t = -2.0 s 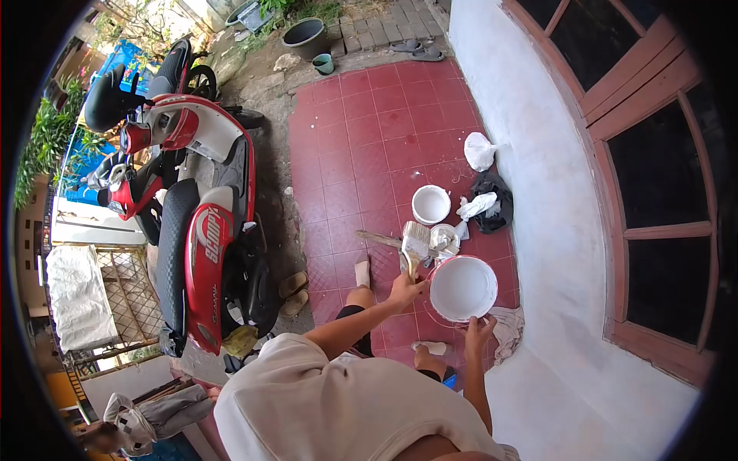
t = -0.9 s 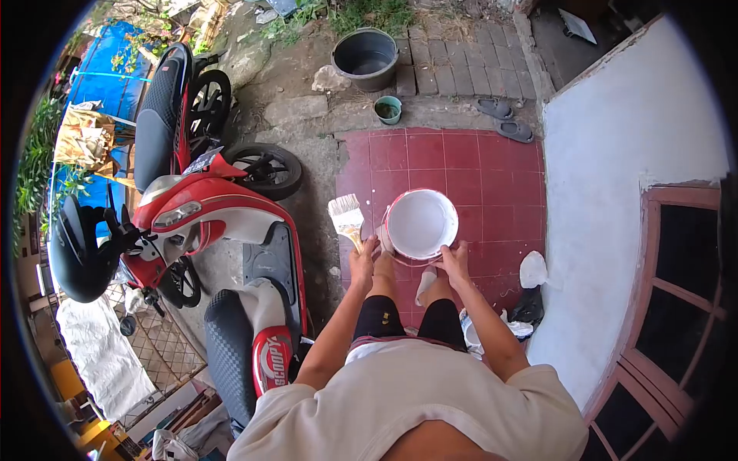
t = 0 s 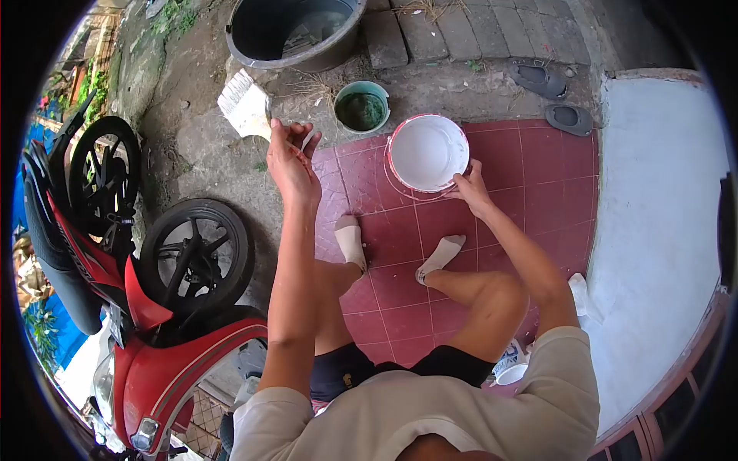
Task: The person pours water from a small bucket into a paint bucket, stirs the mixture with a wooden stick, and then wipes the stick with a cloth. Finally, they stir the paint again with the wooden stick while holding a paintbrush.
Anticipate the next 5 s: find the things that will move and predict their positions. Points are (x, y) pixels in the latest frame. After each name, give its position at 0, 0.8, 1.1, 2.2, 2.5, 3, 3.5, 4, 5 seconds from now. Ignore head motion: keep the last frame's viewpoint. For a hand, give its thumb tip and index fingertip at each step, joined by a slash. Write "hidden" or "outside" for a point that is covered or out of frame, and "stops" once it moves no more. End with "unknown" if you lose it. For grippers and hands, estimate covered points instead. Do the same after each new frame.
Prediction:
paintbrush with orange-tipped handle: (254, 115) (256, 123) (238, 118) (249, 106) stops
small green bucket: (361, 107) (361, 107) (362, 108) (430, 109) (439, 124) (435, 124) (433, 122) (431, 122) (427, 124)
left hand: (270, 124)/(292, 133) (260, 115)/(275, 113) (239, 111)/(252, 107) (252, 99)/(264, 97) stops
right hand: (454, 175)/(465, 162) (370, 86)/(375, 76) (360, 87)/(355, 81) (463, 109)/(471, 107) (472, 129)/(479, 131) (467, 130)/(474, 133) (465, 129)/(473, 132) stops

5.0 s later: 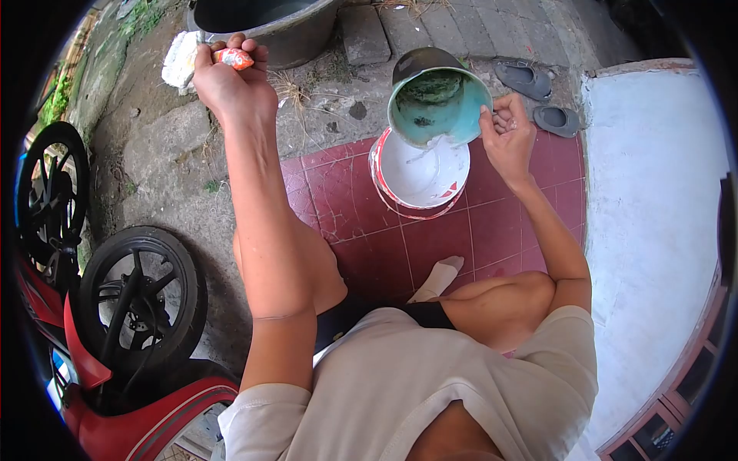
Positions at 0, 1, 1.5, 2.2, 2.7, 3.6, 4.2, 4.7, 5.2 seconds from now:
paintbrush with orange-tipped handle: (195, 58) (195, 59) (172, 74) (181, 64) (326, 24) (426, 69) (504, 125) (244, 102) (233, 82)
small green bucket: (438, 103) (437, 104) (385, 66) (284, 115) stops
long wooden stick: hidden hidden hidden hidden hidden (470, 406) (494, 377) (563, 244) (540, 143)
left hand: (203, 50)/(218, 47) (201, 51)/(218, 49) (180, 65)/(199, 57) (191, 55)/(214, 44) (357, 25)/(378, 38) (509, 62)/(506, 79) (507, 109)/(518, 134) (272, 79)/(304, 62) (248, 67)/(269, 60)
right hand: (485, 108)/(495, 112) (482, 110)/(492, 114) (425, 63)/(432, 59) (321, 87)/(329, 78) (551, 206)/(544, 222) (463, 403)/(464, 413) (530, 438)/(527, 444) (579, 277)/(587, 244) (493, 155)/(472, 141)

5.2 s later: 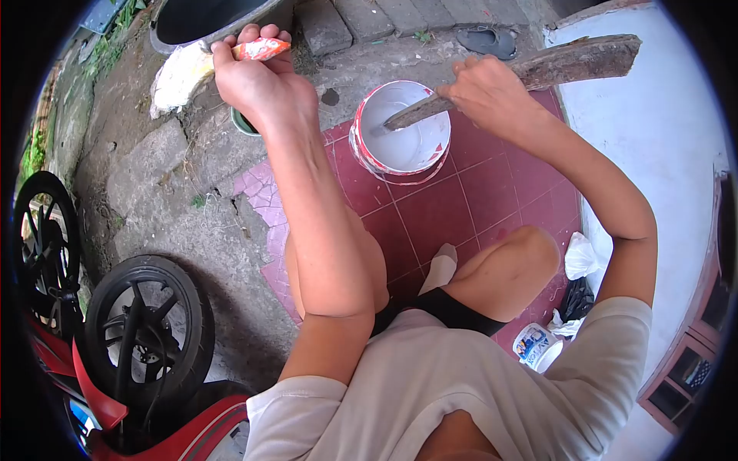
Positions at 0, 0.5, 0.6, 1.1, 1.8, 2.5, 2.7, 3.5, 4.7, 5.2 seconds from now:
paintbrush with orange-tipped handle: (205, 63) (226, 47) (223, 49) (213, 55) (228, 46) (230, 48) (228, 50) (228, 49) stops
long wooden stick: (513, 78) (513, 75) (510, 73) (534, 112) (548, 140) (534, 142) (543, 153) (542, 96) (541, 130) (539, 152)
left hand: (218, 48)/(237, 37) (246, 32)/(265, 26) (240, 34)/(261, 27) (226, 39)/(246, 33) (239, 33)/(260, 29) (241, 33)/(262, 29) (240, 34)/(261, 30) (247, 33)/(262, 29) stops
right hand: (470, 98)/(447, 89) (553, 42)/(523, 23) (574, 41)/(541, 17) (629, 118)/(625, 73) (513, 142)/(511, 116) (491, 138)/(491, 124) (501, 146)/(502, 134) (492, 98)/(495, 97) (488, 126)/(490, 116) (485, 160)/(484, 145)

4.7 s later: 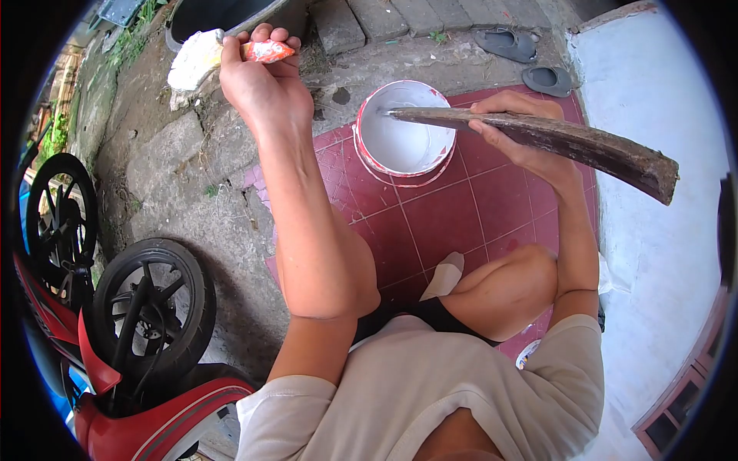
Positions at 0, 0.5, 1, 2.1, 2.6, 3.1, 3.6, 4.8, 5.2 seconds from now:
long wooden stick: (536, 131) (533, 156) (545, 128) (539, 136) (545, 116) (532, 130) (535, 155) (524, 134) (487, 77)
right hand: (476, 126)/(478, 115) (471, 163)/(470, 147) (487, 121)/(488, 110) (479, 146)/(481, 136) (480, 116)/(484, 108) (460, 122)/(462, 111) (467, 163)/(468, 150) (448, 143)/(441, 130) (402, 136)/(403, 127)

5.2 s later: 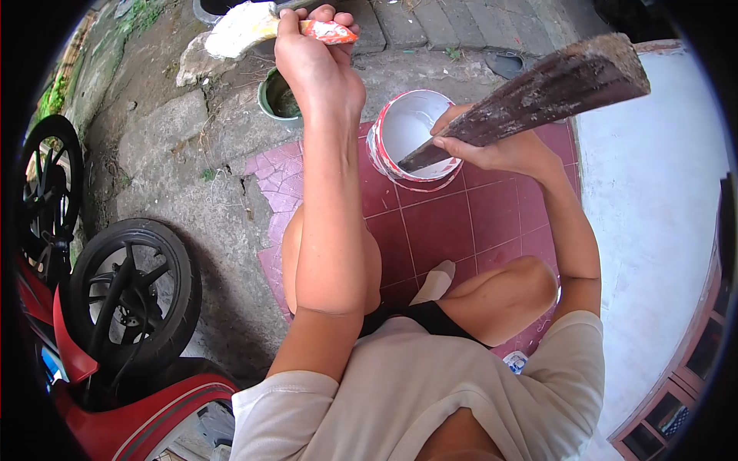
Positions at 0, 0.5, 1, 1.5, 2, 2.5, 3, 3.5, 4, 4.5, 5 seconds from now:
paintbrush with orange-tipped handle: (265, 27) (260, 28) (278, 23) (212, 59) (173, 92) (177, 64) (214, 33) (217, 35) (217, 42) (213, 42) (229, 39)
long wooden stick: (525, 101) (565, 116) (586, 164) (557, 148) (417, 42) (360, 59) (374, 70) (340, 63) (327, 65) (324, 68) (317, 67)
left hand: (287, 13)/(304, 16) (282, 17)/(300, 15) (300, 10)/(318, 12) (222, 44)/(243, 36) (176, 76)/(193, 62) (181, 61)/(198, 52) (212, 38)/(232, 33) (212, 41)/(232, 35) (214, 41)/(229, 37) (210, 47)/(235, 38) (235, 37)/(261, 30)
right hand: (444, 140)/(443, 132) (537, 108)/(534, 105) (613, 156)/(605, 154) (613, 159)/(606, 155) (486, 47)/(475, 51) (422, 35)/(414, 41) (432, 53)/(423, 58) (371, 38)/(358, 48) (358, 47)/(345, 63) (347, 47)/(340, 73) (430, 42)/(431, 45)

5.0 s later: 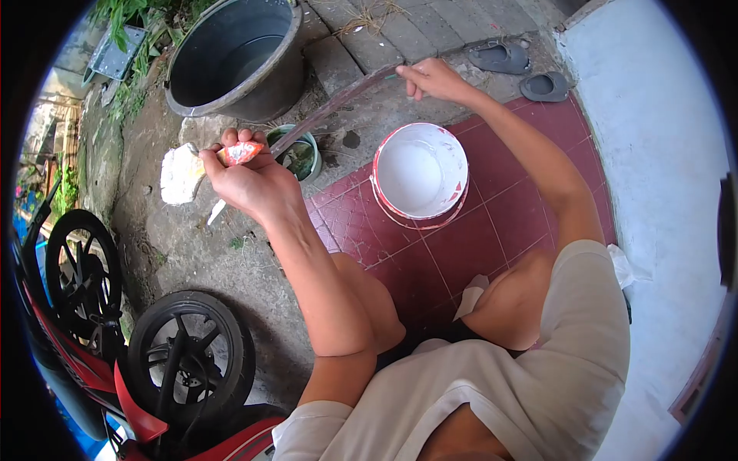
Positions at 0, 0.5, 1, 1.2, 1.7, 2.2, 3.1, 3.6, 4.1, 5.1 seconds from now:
paintbrush with orange-tipped handle: (196, 168) (198, 102) (270, 126) (282, 147) (273, 148) (274, 150) (278, 157) (273, 164) (273, 164) hidden
left hand: (204, 156)/(222, 143) (217, 108)/(241, 102) (259, 162)/(279, 182) (273, 174)/(291, 193) (267, 176)/(291, 189) (274, 179)/(268, 186) (306, 188)/(283, 195) (243, 215)/(260, 221) (460, 205)/(436, 222) (428, 193)/(411, 200)
right hand: (397, 74)/(402, 74) (542, 282)/(542, 277) (525, 349)/(525, 347) (525, 353)/(525, 353) (529, 335)/(528, 335) (535, 315)/(535, 317) (532, 316)/(531, 320) (538, 322)/(538, 325) (605, 337)/(602, 339) (612, 352)/(615, 353)

